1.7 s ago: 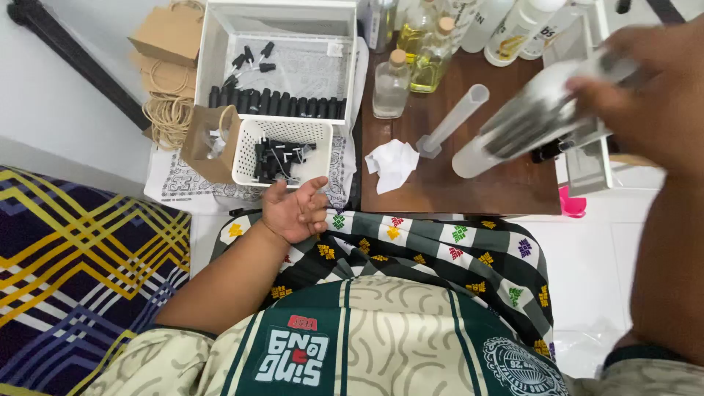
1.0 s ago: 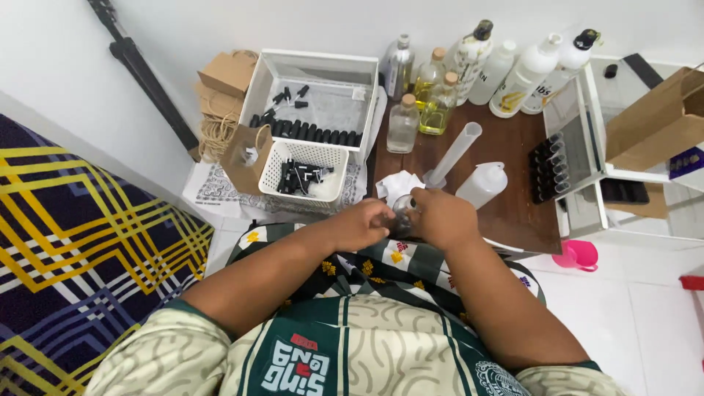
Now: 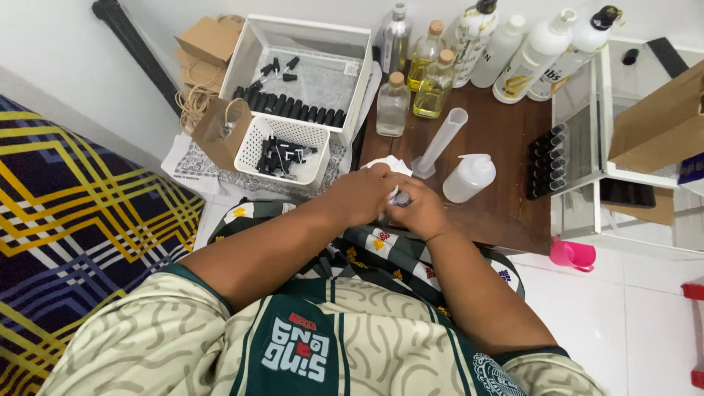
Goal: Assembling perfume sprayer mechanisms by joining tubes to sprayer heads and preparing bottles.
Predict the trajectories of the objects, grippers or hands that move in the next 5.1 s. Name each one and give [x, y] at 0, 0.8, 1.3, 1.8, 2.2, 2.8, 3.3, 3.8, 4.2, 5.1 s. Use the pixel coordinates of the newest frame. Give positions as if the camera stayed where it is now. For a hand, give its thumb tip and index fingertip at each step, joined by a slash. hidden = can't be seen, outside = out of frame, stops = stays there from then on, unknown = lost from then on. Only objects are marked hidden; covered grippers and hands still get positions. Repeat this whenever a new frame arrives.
small white bottle plug: hidden hidden [393, 189] [388, 188] [388, 189] [387, 188] [391, 190] [391, 192] [391, 193] [428, 198]
left hand: [388, 200]/[392, 188] [398, 196]/[388, 184] [397, 199]/[387, 184] [402, 200]/[381, 183] [396, 196]/[379, 185] [402, 205]/[383, 181] [393, 200]/[392, 186] [392, 200]/[404, 189] [401, 176]/[392, 170] [393, 201]/[392, 185]
right hand: [378, 204]/[387, 185] [390, 201]/[392, 189] [390, 198]/[392, 189] [387, 206]/[393, 191] [390, 200]/[394, 190] [388, 206]/[393, 192] [390, 205]/[396, 193] [386, 210]/[392, 195] [381, 210]/[392, 194] [429, 207]/[436, 199]

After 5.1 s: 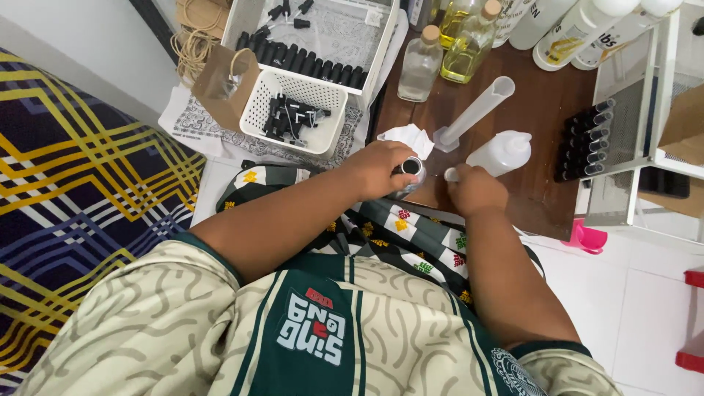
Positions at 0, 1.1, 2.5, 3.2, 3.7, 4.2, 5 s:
clear plastic syringe with tube: hidden [500, 184] hidden hidden hidden hidden [658, 93]
left hand: [416, 178]/[415, 159] [403, 189]/[413, 154] [424, 179]/[425, 166] [429, 178]/[444, 163] [418, 191]/[398, 176] [419, 181]/[419, 167] [223, 125]/[263, 119]
right hand: [451, 184]/[458, 176] [532, 173]/[542, 175] [395, 171]/[402, 167] [399, 169]/[415, 171] [398, 177]/[406, 170] [403, 176]/[409, 174] outside/[691, 77]

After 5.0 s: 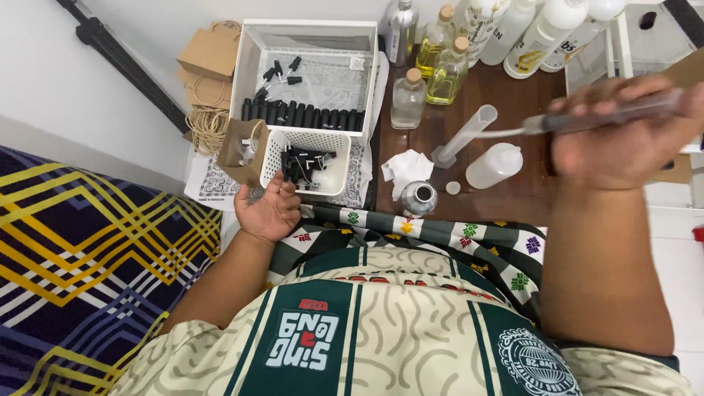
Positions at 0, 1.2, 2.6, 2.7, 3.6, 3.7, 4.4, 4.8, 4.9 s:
clear plastic syringe with tube: [605, 114] [579, 122] hidden hidden hidden hidden [483, 162] [561, 141] [593, 131]
left hand: [245, 187]/[278, 175] [260, 178]/[296, 173] [432, 204]/[430, 189] [440, 203]/[432, 192] [435, 199]/[430, 198] [435, 199]/[433, 198] [278, 181]/[314, 176] stops
right hand: [698, 91]/[626, 99] [659, 123]/[639, 92] [415, 201]/[413, 201] [418, 199]/[415, 197] [413, 194]/[414, 194] [413, 194]/[413, 194] [537, 132]/[481, 147] [652, 119]/[570, 136] [689, 117]/[602, 122]

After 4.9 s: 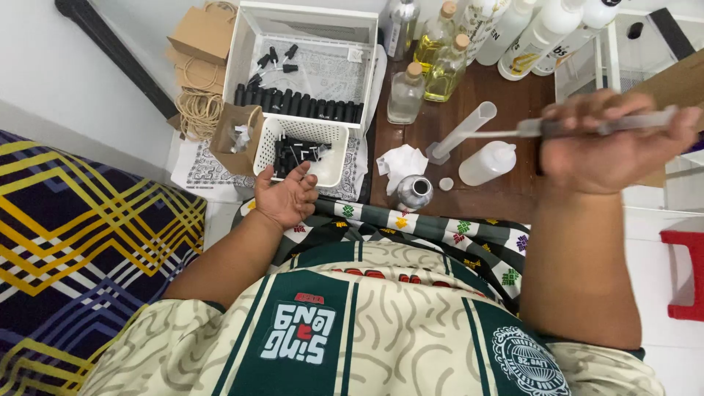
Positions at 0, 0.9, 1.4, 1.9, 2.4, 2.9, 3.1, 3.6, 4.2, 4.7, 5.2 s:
clear plastic syringe with tube: [600, 125] [589, 110] [603, 123] [451, 154] [449, 169] [437, 184] [433, 184] [434, 191] [434, 191] [434, 191] hidden
right hand: [690, 115]/[607, 118] [640, 94]/[633, 99] [665, 117]/[655, 119] [463, 153]/[462, 149] [472, 165]/[468, 161] [455, 184]/[457, 186] [451, 192]/[452, 189] [452, 184]/[458, 182] [450, 189]/[455, 179] [448, 185]/[456, 183] [412, 189]/[407, 182]

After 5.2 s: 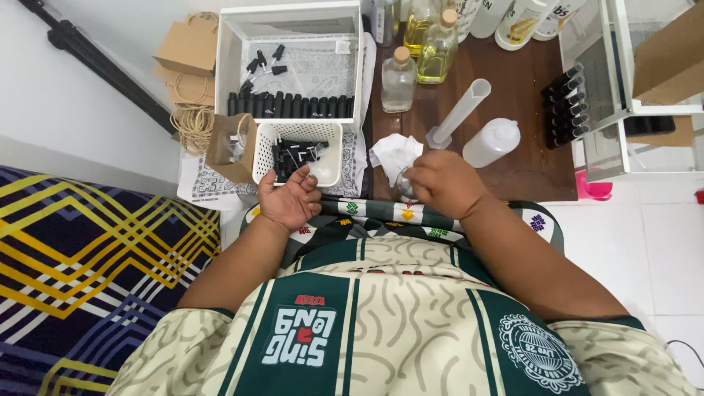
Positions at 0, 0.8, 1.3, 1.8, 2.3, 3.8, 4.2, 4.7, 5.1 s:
right hand: [413, 179]/[406, 173] [414, 183]/[411, 179] [416, 184]/[409, 174] [415, 186]/[417, 165] [412, 188]/[424, 162] [414, 184]/[422, 162] [414, 183]/[431, 165] [414, 181]/[424, 165] [412, 182]/[418, 171]

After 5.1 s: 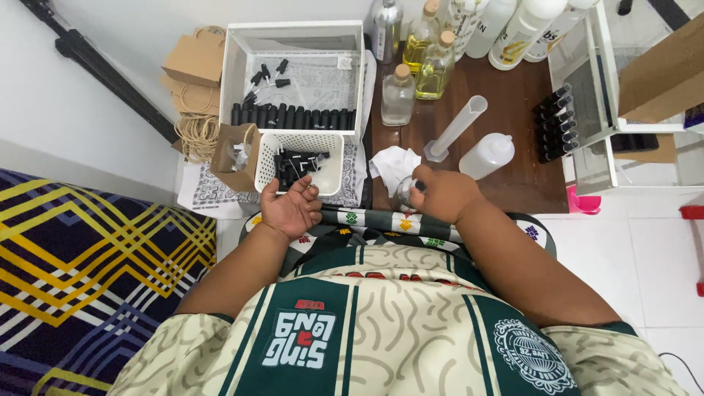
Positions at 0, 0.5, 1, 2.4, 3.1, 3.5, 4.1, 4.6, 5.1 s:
silver aluminium bottle: [409, 194] [408, 193] [408, 191] [463, 146] [546, 101] [513, 112] [505, 105] [497, 110] [485, 118]
small white bottle plug: [420, 186] [417, 185] [416, 182] hidden [605, 84] [554, 96] [526, 87] [525, 84] hidden
translucent graduated cylinder: [456, 128] [456, 128] [456, 128] [456, 128] [456, 128] [456, 128] [456, 128] [459, 125] [461, 101]
right hand: [413, 192]/[418, 181] [409, 190]/[417, 180] [409, 190]/[417, 181] [521, 121]/[514, 95] [589, 73]/[593, 78] [539, 92]/[548, 89] [515, 91]/[525, 76] [463, 119]/[476, 91] [492, 77]/[506, 59]

